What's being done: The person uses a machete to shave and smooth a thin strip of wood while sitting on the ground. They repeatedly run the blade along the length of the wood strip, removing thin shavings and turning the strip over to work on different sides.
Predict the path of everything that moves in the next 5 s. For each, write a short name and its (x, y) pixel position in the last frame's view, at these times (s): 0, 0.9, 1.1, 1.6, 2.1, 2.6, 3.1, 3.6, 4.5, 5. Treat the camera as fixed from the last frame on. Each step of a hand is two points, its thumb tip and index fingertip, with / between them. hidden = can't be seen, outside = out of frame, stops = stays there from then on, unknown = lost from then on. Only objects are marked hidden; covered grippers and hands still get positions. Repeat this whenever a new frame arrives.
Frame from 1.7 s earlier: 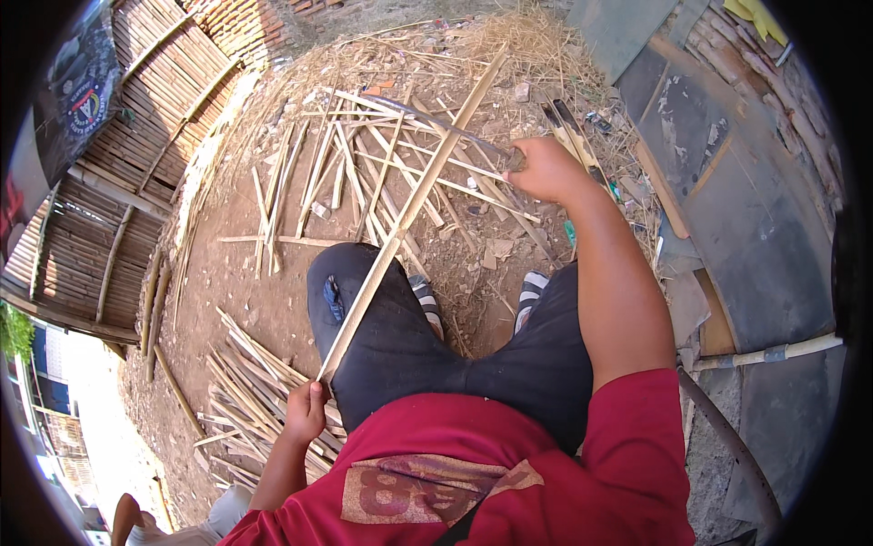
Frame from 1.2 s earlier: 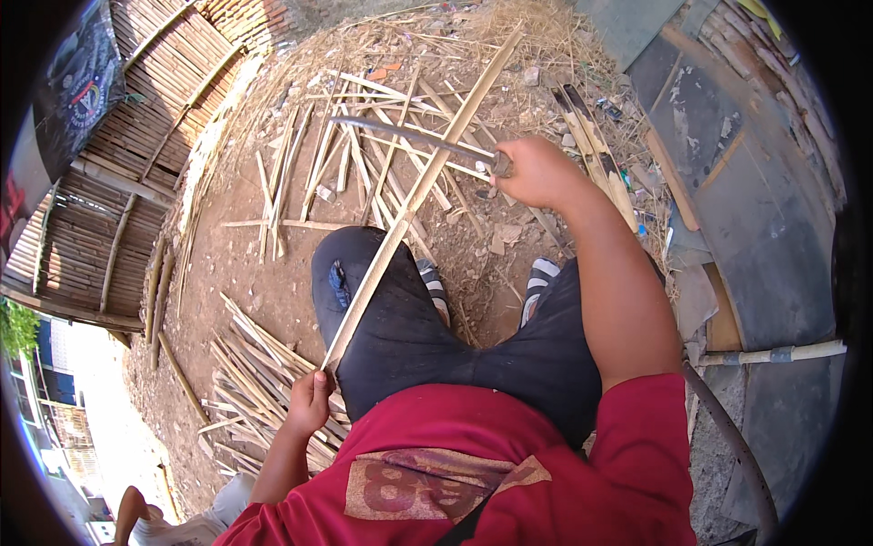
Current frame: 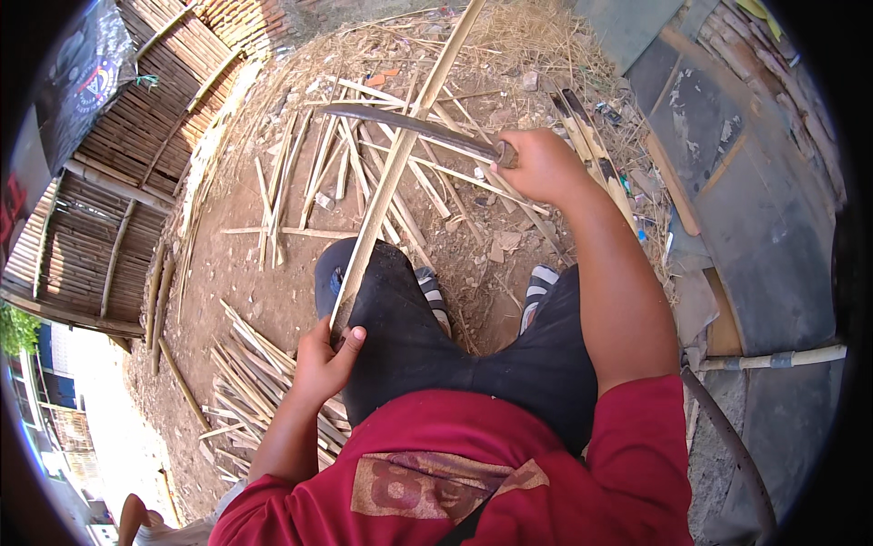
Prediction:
machete: (426, 128) (437, 112) (386, 188) (439, 94) (434, 99) (387, 162) (377, 235) (388, 240) (405, 140) (451, 76)
long thin bamboo strip: (397, 161) (415, 162) (410, 169) (413, 160) (422, 164) (413, 166) (427, 172) (443, 159) (411, 147) (409, 139)
left hand: (363, 329)/(350, 335) (366, 346)/(344, 344) (368, 345)/(346, 344) (333, 331)/(349, 367) (334, 346)/(345, 380) (330, 340)/(339, 374) (337, 342)/(346, 378) (344, 326)/(350, 353) (359, 321)/(335, 330) (351, 325)/(329, 333)
right hand: (489, 185)/(490, 167) (493, 164)/(494, 147) (467, 202)/(466, 184) (496, 159)/(500, 140) (487, 157)/(498, 145) (464, 177)/(479, 168) (474, 202)/(468, 188) (472, 212)/(473, 200) (480, 175)/(483, 159) (504, 154)/(509, 142)

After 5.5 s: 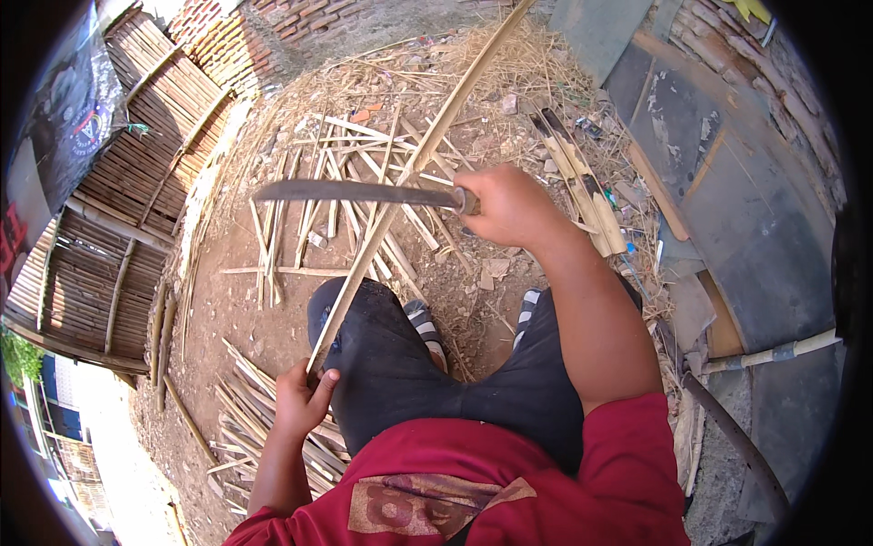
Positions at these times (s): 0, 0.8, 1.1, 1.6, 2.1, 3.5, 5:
machete: (375, 192) (360, 229) (349, 229) (434, 125) (372, 219) (404, 151) (384, 172)
long thin bamboo strip: (405, 177) (418, 160) (419, 159) (416, 161) (426, 159) (423, 147) (397, 168)
left hand: (336, 372)/(320, 377) (398, 309)/(367, 307) (403, 293)/(369, 288) (392, 302)/(361, 289) (380, 311)/(352, 306) (345, 295)/(346, 303) (333, 311)/(344, 329)
right hand: (471, 208)/(471, 193) (457, 221)/(459, 209) (448, 229)/(443, 214) (482, 185)/(479, 169) (464, 227)/(458, 210) (472, 201)/(474, 180) (451, 219)/(459, 190)

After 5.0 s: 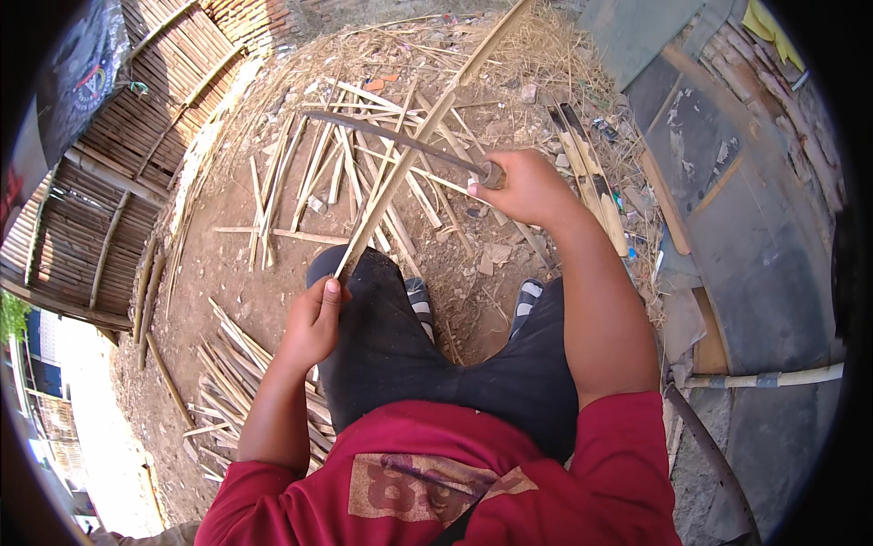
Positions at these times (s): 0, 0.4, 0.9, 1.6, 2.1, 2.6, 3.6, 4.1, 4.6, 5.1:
machete: (406, 141) (411, 139) (367, 240) (358, 245) (487, 67) (511, 69) (522, 75) (388, 195) (396, 161) (380, 188)
long thin bamboo strip: (421, 138) (435, 147) (438, 161) (419, 169) (424, 158) (456, 164) (463, 180) (427, 149) (431, 150) (415, 148)
left hand: (336, 279)/(344, 299) (340, 290)/(347, 312) (345, 298)/(361, 327) (347, 295)/(360, 330) (341, 304)/(363, 336) (360, 330)/(377, 344) (367, 331)/(352, 336) (364, 298)/(352, 313) (376, 286)/(355, 304) (378, 273)/(359, 292)
right hand: (472, 198)/(482, 170) (473, 193)/(481, 171) (455, 226)/(457, 208) (445, 224)/(444, 206) (482, 159)/(489, 159) (482, 151)/(479, 154) (500, 139)/(505, 132) (470, 211)/(470, 196) (467, 206)/(462, 190) (461, 220)/(453, 203)

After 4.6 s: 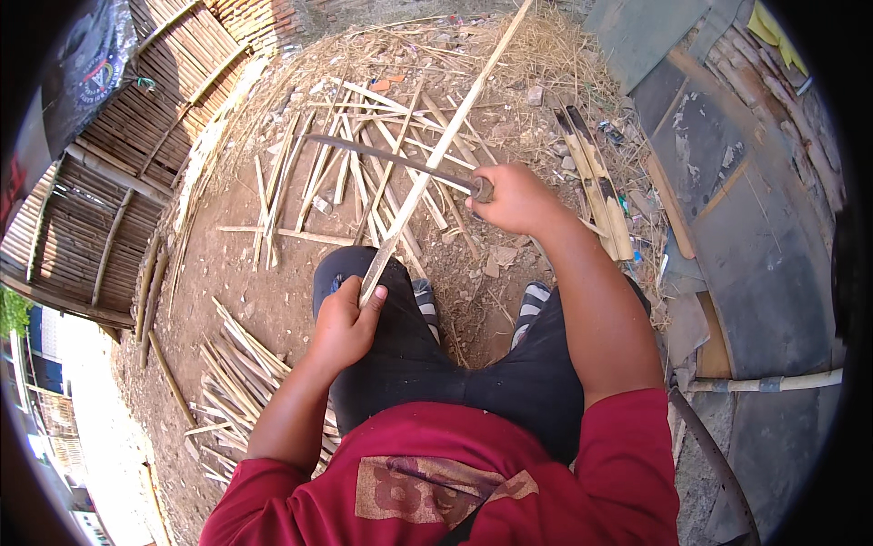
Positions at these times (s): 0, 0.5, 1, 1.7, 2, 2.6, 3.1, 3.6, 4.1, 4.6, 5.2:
machete: (404, 161) (387, 188) (401, 171) (388, 220) (386, 225) (382, 219) (413, 164) (416, 144) (412, 160) (396, 187) (375, 241)
long thin bamboo strip: (439, 150) (423, 148) (436, 147) (446, 144) (447, 143) (437, 143) (438, 145) (421, 140) (433, 145) (440, 148) (447, 146)
right hand: (474, 207)/(470, 190) (468, 221)/(461, 204) (472, 211)/(473, 188) (464, 238)/(472, 212) (467, 243)/(469, 214) (464, 227)/(468, 204) (479, 211)/(478, 189) (477, 209)/(476, 186) (475, 210)/(478, 189) (464, 225)/(468, 203) (458, 230)/(453, 210)

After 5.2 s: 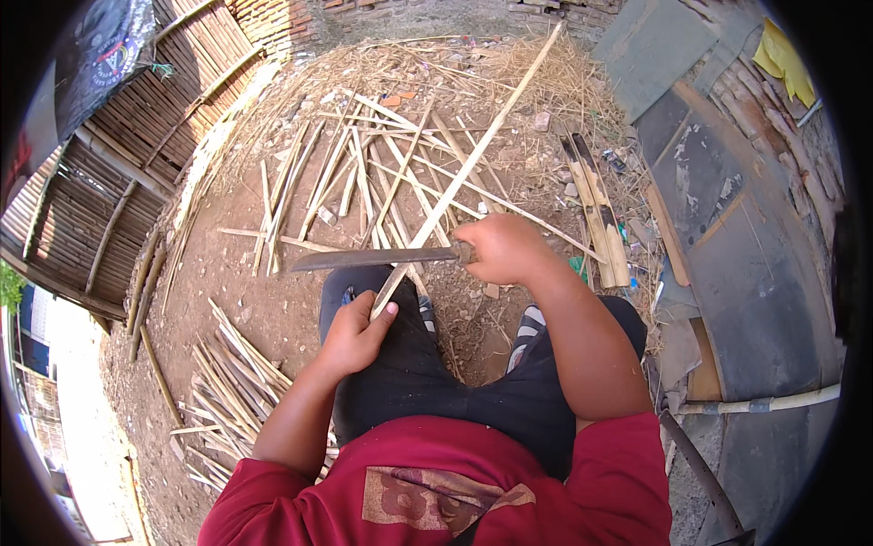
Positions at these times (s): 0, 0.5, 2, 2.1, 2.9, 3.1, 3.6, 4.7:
machete: (387, 255) (396, 241) (454, 165) (454, 168) (393, 261) (409, 252) (427, 192) (424, 141)
long thin bamboo strip: (465, 169) (443, 172) (455, 178) (463, 182) (434, 244) (433, 258) (426, 234) (420, 244)
left hand: (390, 303)/(371, 320) (391, 308)/(368, 323) (391, 311)/(369, 323) (392, 310)/(369, 322) (347, 389)/(337, 398) (351, 388)/(337, 398) (339, 386)/(338, 397) (330, 412)/(321, 406)
right hand: (469, 251)/(465, 232) (474, 264)/(470, 247) (503, 230)/(497, 214) (509, 224)/(504, 209) (470, 275)/(464, 256) (479, 272)/(476, 257) (483, 236)/(484, 212) (428, 239)/(433, 238)

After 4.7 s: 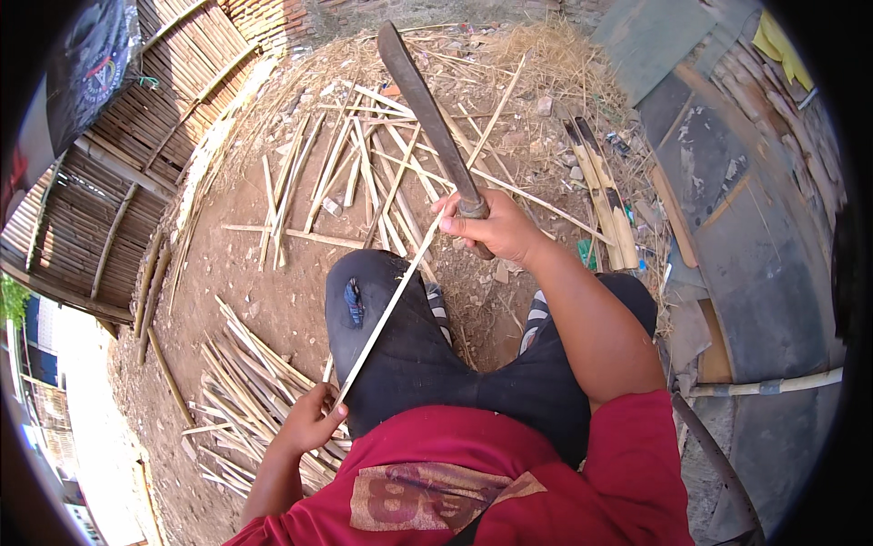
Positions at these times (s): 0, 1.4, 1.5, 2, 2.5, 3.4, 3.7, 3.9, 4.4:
machete: (434, 126) (381, 201) (373, 207) (397, 206) (426, 182) (446, 160) (429, 174) (448, 176) (433, 172)
long thin bamboo strip: (432, 229) (419, 226) (417, 229) (394, 223) (429, 210) (410, 222) (417, 222) (423, 242) (413, 226)
left hand: (346, 404)/(336, 399) (332, 394)/(324, 405) (331, 397)/(325, 409) (335, 392)/(329, 408) (344, 373)/(336, 388) (339, 366)/(334, 385) (341, 369)/(333, 385) (334, 368)/(318, 384) (339, 368)/(328, 387)
right hand: (442, 224)/(446, 223) (443, 211)/(451, 189) (435, 213)/(442, 191) (462, 213)/(464, 197) (494, 197)/(502, 174) (499, 203)/(498, 187) (492, 208)/(486, 188) (514, 202)/(509, 182) (499, 205)/(496, 185)

